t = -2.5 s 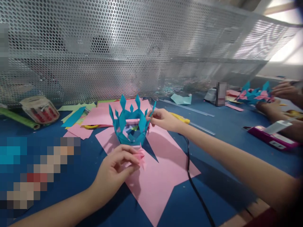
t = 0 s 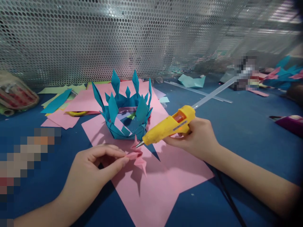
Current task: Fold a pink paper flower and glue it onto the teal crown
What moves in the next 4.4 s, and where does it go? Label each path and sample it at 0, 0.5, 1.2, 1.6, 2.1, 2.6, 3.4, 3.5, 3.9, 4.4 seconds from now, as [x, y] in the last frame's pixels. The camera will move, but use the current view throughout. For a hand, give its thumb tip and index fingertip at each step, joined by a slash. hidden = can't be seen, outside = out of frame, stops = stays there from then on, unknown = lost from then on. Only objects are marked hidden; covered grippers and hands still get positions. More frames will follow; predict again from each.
yellow hot glue gun: [173, 125] [171, 128] [171, 130] [170, 131] [170, 131] [172, 130] [173, 130] stops
left hand: [130, 158]/[129, 159] [127, 157]/[125, 158] [130, 160]/[127, 163] stops
right hand: [166, 131]/[181, 136] [173, 134]/[187, 139] [170, 133]/[179, 142] [169, 133]/[175, 140] [168, 135]/[175, 141] [169, 132]/[175, 138] [171, 131]/[173, 134] [171, 131]/[174, 134] [171, 128]/[173, 133] [171, 131]/[173, 130]

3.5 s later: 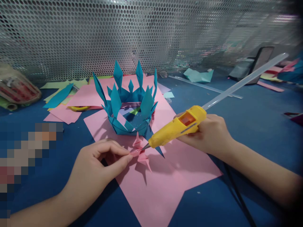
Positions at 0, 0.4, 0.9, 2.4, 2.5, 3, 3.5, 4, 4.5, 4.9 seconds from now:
yellow hot glue gun: [181, 125] [183, 124] [184, 125] [184, 120] [186, 120] [184, 124] [184, 124] [184, 124] [187, 125] [188, 125]
right hand: [177, 126]/[179, 130] [178, 124]/[179, 128] [178, 126]/[179, 126] [179, 120]/[181, 127] [180, 120]/[182, 128] [176, 124]/[177, 125] [175, 125]/[177, 125] [175, 126]/[177, 126] [175, 130]/[175, 121] [176, 128]/[175, 122]

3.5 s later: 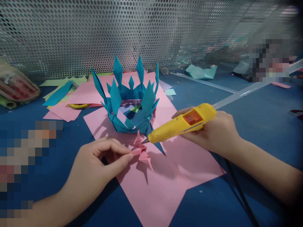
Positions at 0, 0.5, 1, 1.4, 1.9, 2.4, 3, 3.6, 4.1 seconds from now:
yellow hot glue gun: [186, 122] [187, 122] [190, 122] [190, 123] [192, 123] [193, 124] [194, 127] [195, 129] [195, 125]
right hand: [177, 123]/[178, 123] [177, 124]/[179, 123] [178, 128]/[177, 119] [178, 126]/[177, 119] [179, 128]/[178, 118] [180, 128]/[179, 119] [180, 128]/[178, 120] [180, 125]/[176, 121] [181, 125]/[180, 118]

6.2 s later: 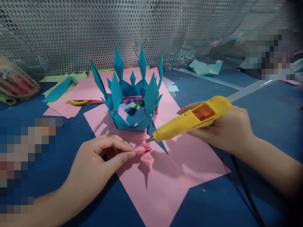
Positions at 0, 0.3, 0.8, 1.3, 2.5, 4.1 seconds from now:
pink paper flower: [145, 150] [145, 153] [146, 153] [147, 154] [146, 150] [178, 163]
yellow hot glue gun: [196, 117] [196, 121] [190, 122] [187, 112] [191, 118] [225, 97]
right hand: [180, 123]/[186, 120] [182, 125]/[185, 121] [178, 123]/[182, 125] [183, 120]/[195, 126] [188, 119]/[212, 119] [193, 194]/[172, 181]

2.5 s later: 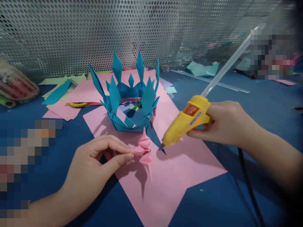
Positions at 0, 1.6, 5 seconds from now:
pink paper flower: [144, 151] [174, 164] [186, 142]
yellow hot glue gun: [188, 119] [206, 101] [206, 101]
right hand: [186, 121]/[209, 121] [188, 194]/[168, 181] [205, 177]/[172, 155]

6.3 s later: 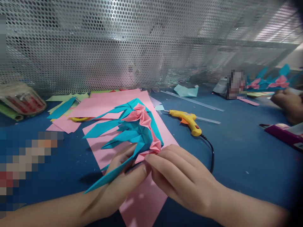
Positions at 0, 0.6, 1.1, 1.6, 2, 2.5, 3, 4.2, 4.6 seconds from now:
pink paper flower: [152, 149] [150, 152] [151, 154] [152, 157] [153, 158] [151, 155] [155, 163] [153, 142] [158, 127]
teal paper crown: [134, 132] [133, 132] [135, 132] [135, 133] [136, 133] [136, 132] [140, 133] [142, 123] [146, 118]
right hand: [155, 168]/[144, 162] [152, 151]/[171, 144] [147, 162]/[150, 158] [149, 163]/[149, 160] [148, 166]/[151, 161] [148, 168]/[147, 158] [151, 169]/[153, 167] [149, 148]/[150, 148] [159, 126]/[156, 134]

